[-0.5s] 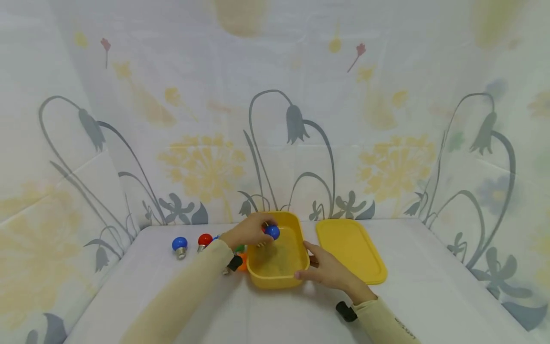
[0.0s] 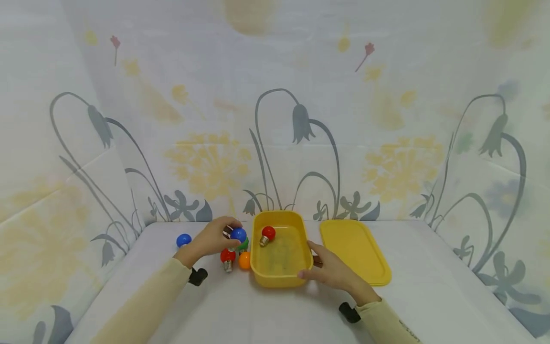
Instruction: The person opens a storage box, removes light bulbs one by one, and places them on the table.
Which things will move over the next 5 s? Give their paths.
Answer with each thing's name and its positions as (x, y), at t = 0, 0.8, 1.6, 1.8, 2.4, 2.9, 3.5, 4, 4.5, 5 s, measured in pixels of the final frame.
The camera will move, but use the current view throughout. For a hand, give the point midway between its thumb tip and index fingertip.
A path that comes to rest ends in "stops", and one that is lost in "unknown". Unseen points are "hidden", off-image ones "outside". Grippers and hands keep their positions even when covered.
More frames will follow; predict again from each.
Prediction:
blue light bulb: (238, 237) (212, 256) stops
left hand: (245, 235) (219, 253) (216, 253) (214, 251) (223, 235) (255, 231) (269, 231) (276, 229) (278, 236) (278, 238)

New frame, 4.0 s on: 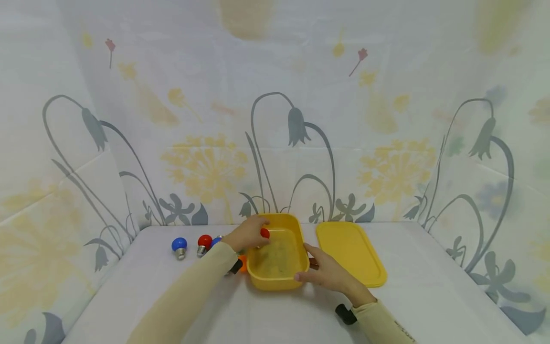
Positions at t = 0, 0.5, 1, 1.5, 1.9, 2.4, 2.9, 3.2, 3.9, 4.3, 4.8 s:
red light bulb: (264, 234) (266, 236) (268, 237) (270, 245) (271, 245) (270, 240) (268, 233) (259, 232) (222, 243) (203, 247) (191, 257)
left hand: (272, 232) (274, 238) (274, 240) (276, 246) (277, 247) (278, 242) (275, 232) (267, 232) (231, 241) (210, 247) (199, 254)

